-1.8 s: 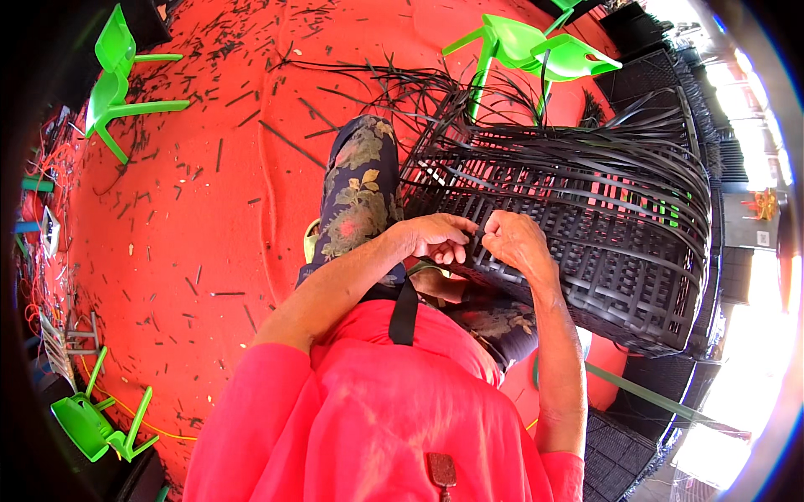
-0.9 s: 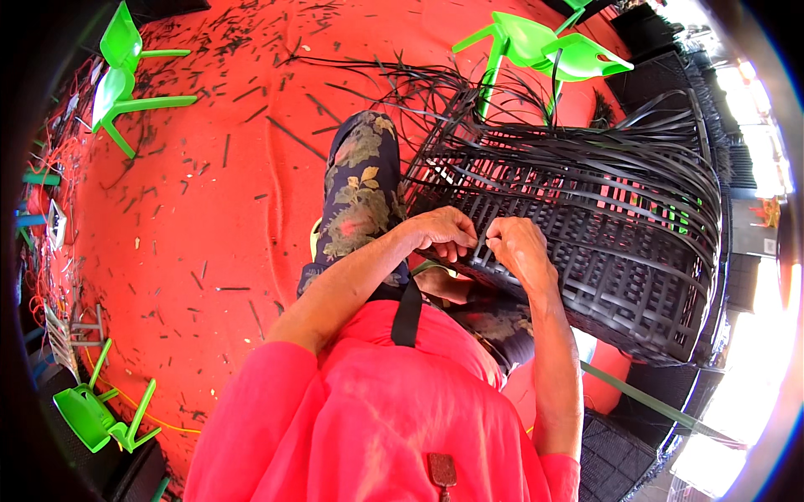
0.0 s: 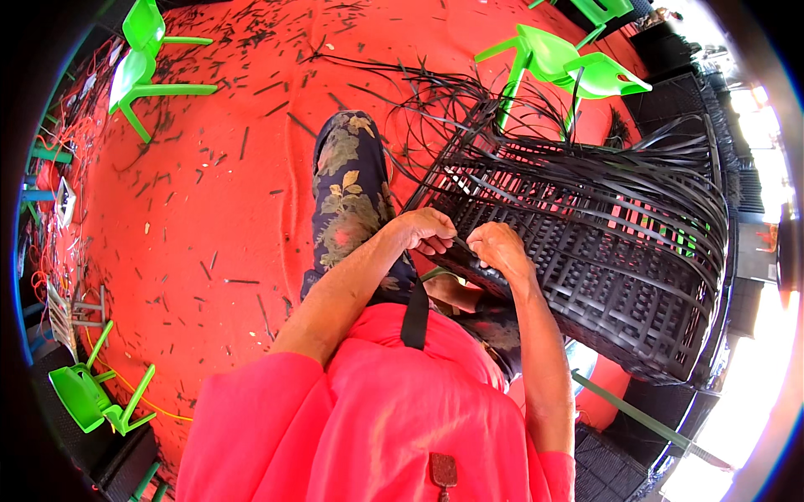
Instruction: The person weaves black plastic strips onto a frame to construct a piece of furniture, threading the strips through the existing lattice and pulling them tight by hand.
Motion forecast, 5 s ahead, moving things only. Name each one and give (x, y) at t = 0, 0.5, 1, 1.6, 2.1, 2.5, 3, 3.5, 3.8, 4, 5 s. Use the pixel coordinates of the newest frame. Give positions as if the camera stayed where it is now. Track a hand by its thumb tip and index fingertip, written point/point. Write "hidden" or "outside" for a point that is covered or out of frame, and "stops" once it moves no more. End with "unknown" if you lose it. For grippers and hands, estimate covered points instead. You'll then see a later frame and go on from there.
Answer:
black woven furniture frame: (582, 241) (582, 241) (582, 241) (582, 241) (614, 240) (613, 234) (614, 243) (616, 240) (611, 239) (613, 230) (615, 223)
short black plastic strip: (461, 242) (476, 230) (477, 228) (466, 244) (437, 235) (415, 228) (389, 220) (374, 218) (365, 217) (376, 222) (445, 253)
left hand: (457, 229)/(452, 232) (454, 254)/(461, 250) (463, 239)/(472, 238) (470, 224)/(467, 230) (470, 257)/(456, 256) (394, 231)/(392, 223) (428, 257)/(429, 239) (421, 247)/(420, 236) (411, 243)/(413, 225) (431, 266)/(434, 244) (451, 270)/(443, 247)
right hand: (475, 244)/(471, 245) (484, 236)/(484, 227) (486, 235)/(483, 217) (479, 254)/(480, 242) (671, 389)/(688, 369) (662, 372)/(700, 373) (679, 385)/(714, 399) (684, 379)/(721, 392) (683, 375)/(719, 379) (685, 372)/(720, 377) (676, 379)/(725, 368)

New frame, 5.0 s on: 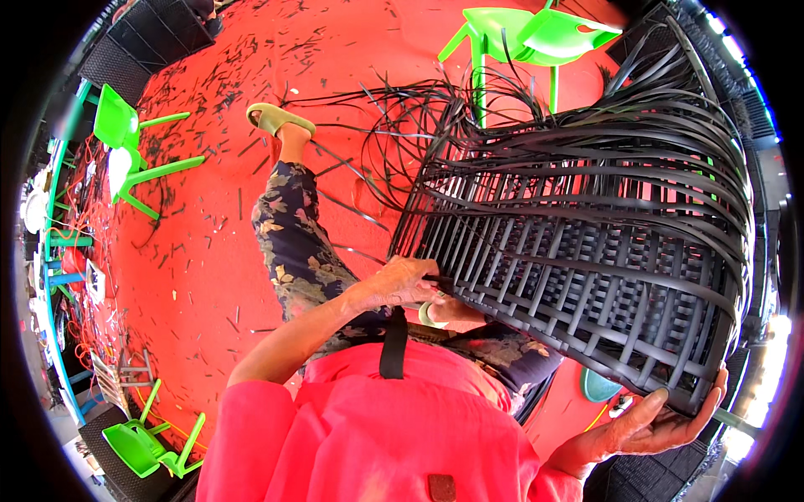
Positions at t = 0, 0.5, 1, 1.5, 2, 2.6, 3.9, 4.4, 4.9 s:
black woven furniture frame: (584, 228) (585, 191) (512, 90) (457, 67) (487, 66) (492, 70) (496, 69) (492, 74) (491, 84)
left hand: (441, 295)/(432, 273) (389, 258)/(390, 252) (341, 287)/(352, 238) (471, 417)/(488, 331) (506, 406)/(566, 320) (511, 390)/(577, 332) (519, 415)/(569, 354) (471, 407)/(554, 367) (441, 390)/(556, 349)
right hand: (668, 395)/(724, 384) (595, 383)/(639, 380) (486, 488)/(492, 486) (484, 352)/(569, 305) (492, 386)/(572, 323) (560, 363)/(546, 326) (577, 353)/(546, 362) (502, 385)/(551, 342) (491, 367)/(527, 330)

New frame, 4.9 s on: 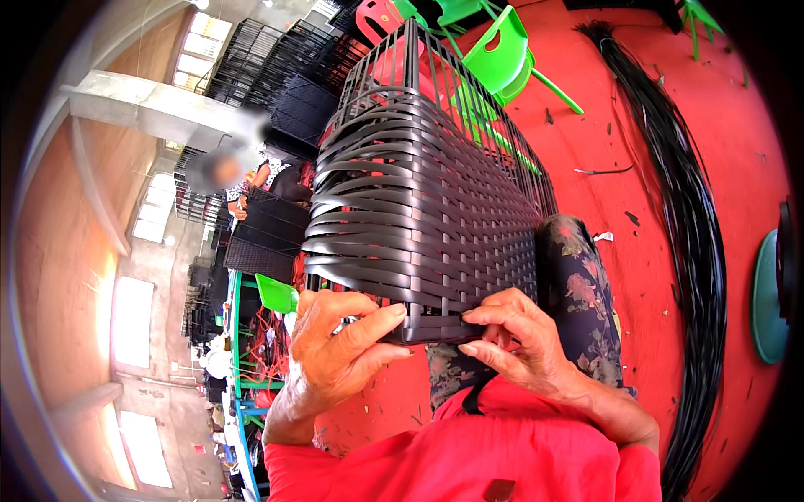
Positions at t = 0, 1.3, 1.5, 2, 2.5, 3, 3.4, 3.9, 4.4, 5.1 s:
black woven furniture frame: (421, 195) (349, 222) (349, 222) (348, 219) (348, 222) (352, 223) (347, 221) stops
left hand: (401, 349)/(397, 307) (377, 316)/(371, 299) (379, 315)/(376, 297) (384, 316)/(392, 291) (387, 319)/(382, 299) (408, 340)/(386, 307) (379, 340)/(355, 301) (360, 318)/(362, 295) (373, 340)/(359, 310) (368, 344)/(345, 309)
right hand: (470, 348)/(469, 315) (439, 337)/(424, 295) (439, 339)/(428, 292) (443, 342)/(433, 291) (440, 341)/(432, 291) (452, 343)/(434, 313) (448, 334)/(411, 310) (421, 334)/(397, 298) (430, 338)/(405, 309) (419, 341)/(396, 308)

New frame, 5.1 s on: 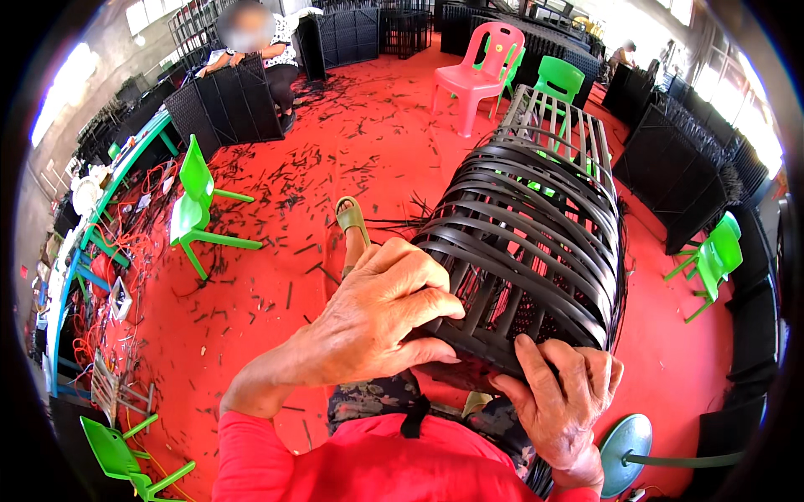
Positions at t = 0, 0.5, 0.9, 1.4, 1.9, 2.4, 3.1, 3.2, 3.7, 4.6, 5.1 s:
black woven furniture frame: (530, 232) (564, 245) (587, 258) (603, 276) (595, 293) (586, 307) (569, 311) (561, 311) (556, 314) (562, 318) (566, 308)
left hand: (444, 358)/(455, 309) (512, 380)/(535, 336) (514, 389)/(536, 329) (573, 404)/(595, 362) (567, 420)/(585, 388) (572, 428)/(594, 388) (523, 411)/(531, 371) (509, 404)/(512, 366) (483, 394)/(485, 360) (425, 386)/(429, 377) (446, 383)/(450, 365)
right hand: (504, 377)/(524, 343) (530, 389)/(549, 350) (554, 395)/(570, 364) (569, 404)/(599, 355) (593, 416)/(619, 382) (602, 420)/(627, 396) (624, 416)/(649, 390) (629, 412)/(654, 386) (643, 415)/(661, 383) (648, 410)/(663, 378) (625, 405)/(648, 376)

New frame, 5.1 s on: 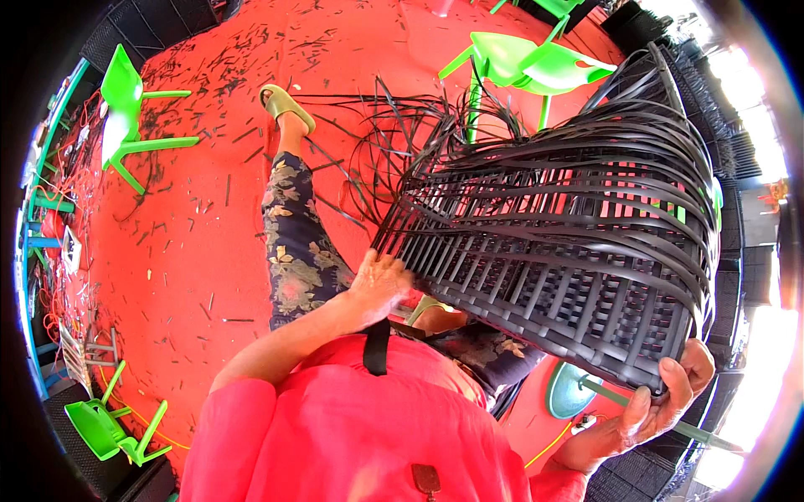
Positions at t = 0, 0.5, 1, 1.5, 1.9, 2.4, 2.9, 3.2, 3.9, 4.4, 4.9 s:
black woven furniture frame: (565, 226) (589, 228) (502, 136) (519, 114) (546, 123) (561, 132) (549, 137) (547, 134) (545, 131) (540, 124) (540, 124)
long black plastic strip: hidden hidden hidden hidden hidden hidden hidden hidden (523, 286) (120, 67) (734, 325)
left hand: (403, 293)/(407, 271) (492, 339)/(508, 297) (357, 268)/(345, 213) (439, 374)/(408, 260) (501, 344)/(563, 299) (548, 383)/(561, 273) (527, 379)/(571, 283) (522, 379)/(559, 290) (493, 262)/(584, 234) unknown
right hand: (639, 390)/(666, 356) (626, 387)/(658, 364) (530, 413)/(581, 424) (479, 318)/(536, 301) (487, 336)/(537, 307) (510, 328)/(546, 303) (515, 318)/(536, 299) (516, 318)/(549, 288) (517, 315)/(542, 296) (606, 291)/(603, 260) unknown

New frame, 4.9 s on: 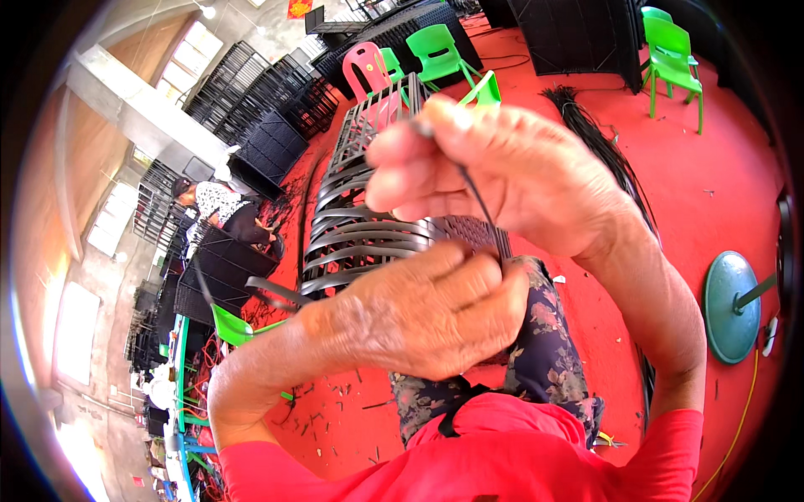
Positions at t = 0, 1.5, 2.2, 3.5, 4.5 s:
long black plastic strip: (475, 195) (540, 263) (494, 196) (495, 228) (500, 231)
left hand: (456, 294)/(493, 277) (381, 311)/(402, 278) (397, 279)/(406, 263) (401, 303)/(413, 275) (401, 310)/(380, 306)
right hand: (460, 87)/(385, 118) (670, 297)/(668, 294) (517, 324)/(516, 320) (458, 290)/(474, 304) (481, 288)/(482, 289)

